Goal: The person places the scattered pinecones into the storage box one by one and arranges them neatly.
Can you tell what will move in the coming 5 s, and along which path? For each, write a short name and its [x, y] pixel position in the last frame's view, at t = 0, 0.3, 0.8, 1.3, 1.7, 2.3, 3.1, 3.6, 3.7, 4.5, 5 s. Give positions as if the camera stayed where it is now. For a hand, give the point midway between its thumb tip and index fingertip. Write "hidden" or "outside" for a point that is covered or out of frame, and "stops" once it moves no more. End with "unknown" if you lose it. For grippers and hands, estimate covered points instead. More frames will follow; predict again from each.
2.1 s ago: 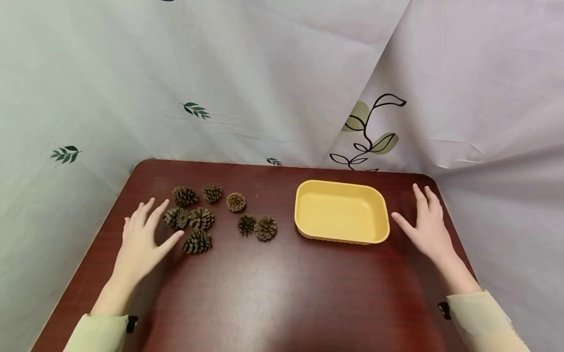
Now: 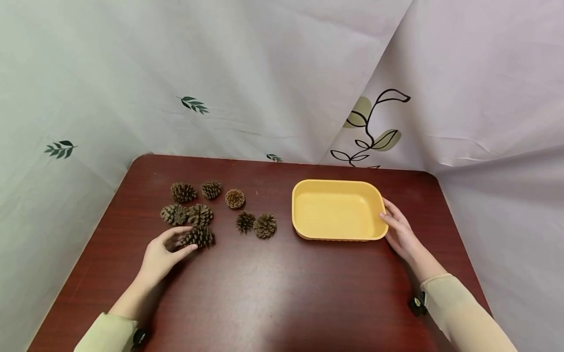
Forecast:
brown pinecone: [200, 237] [209, 228] [239, 214] [271, 209] [293, 206] [306, 217] [310, 224] [310, 225] [310, 225] [316, 227] [316, 227]
left hand: [187, 238] [197, 230] [229, 212] [265, 208] [287, 205] [303, 217] [308, 225] [309, 225] [309, 225] [311, 222] [293, 210]

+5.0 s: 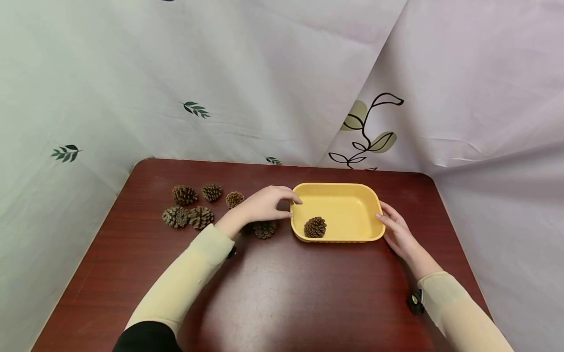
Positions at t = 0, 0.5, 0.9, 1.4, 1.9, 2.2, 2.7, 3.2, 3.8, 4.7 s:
open-scaled brown pinecone: [265, 229] [265, 229] [265, 229] [266, 225] [265, 224] [265, 216] [280, 203] [309, 197] [336, 206] [335, 221]
left hand: [292, 211] [273, 211] [268, 221] [266, 226] [265, 224] [264, 217] [279, 202] [310, 198] [337, 207] [338, 225]

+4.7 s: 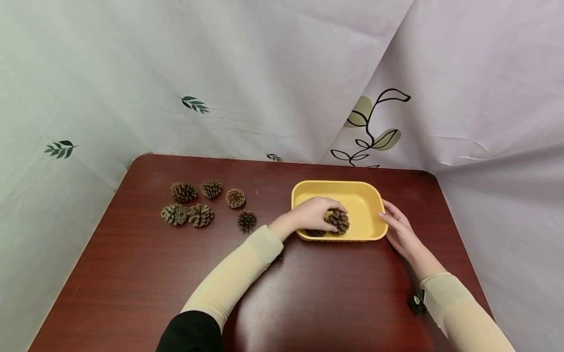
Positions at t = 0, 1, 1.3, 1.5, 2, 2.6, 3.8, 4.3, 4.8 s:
left hand: [340, 224] [331, 228] [331, 228] [332, 228] [333, 226] [310, 208] [234, 210] [231, 221] [235, 224]

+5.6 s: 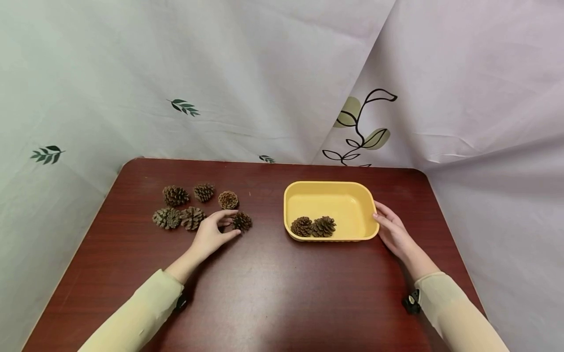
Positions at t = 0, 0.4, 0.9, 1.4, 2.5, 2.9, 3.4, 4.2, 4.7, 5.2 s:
small dark pinecone: [242, 222] [244, 221] [249, 219] [263, 203] [309, 196] [324, 197] [340, 200] [348, 221] [344, 226] [341, 227]
left hand: [232, 223] [234, 222] [238, 219] [253, 204] [302, 196] [317, 197] [334, 199] [348, 223] [344, 231] [340, 233]

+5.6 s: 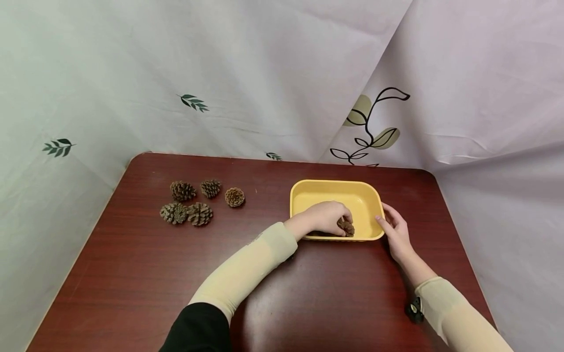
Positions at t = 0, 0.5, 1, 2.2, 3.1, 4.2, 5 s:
round light-brown pinecone: [234, 198] [234, 198] [234, 198] hidden [236, 197] [238, 196] [275, 185]
left hand: [346, 233] [346, 230] [337, 219] [259, 190] [236, 197] [236, 195] [273, 185]

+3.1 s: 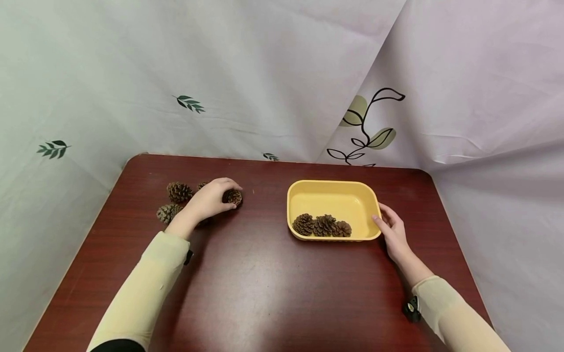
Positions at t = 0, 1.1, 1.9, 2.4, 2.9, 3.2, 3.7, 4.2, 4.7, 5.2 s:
round light-brown pinecone: [233, 198] [235, 197] [272, 185] [308, 187] [337, 195] [351, 201] [362, 214] [362, 220] [360, 224] [361, 226]
left hand: [233, 198] [233, 196] [270, 185] [308, 186] [339, 194] [352, 199] [366, 213] [366, 223] [364, 229] [364, 230]

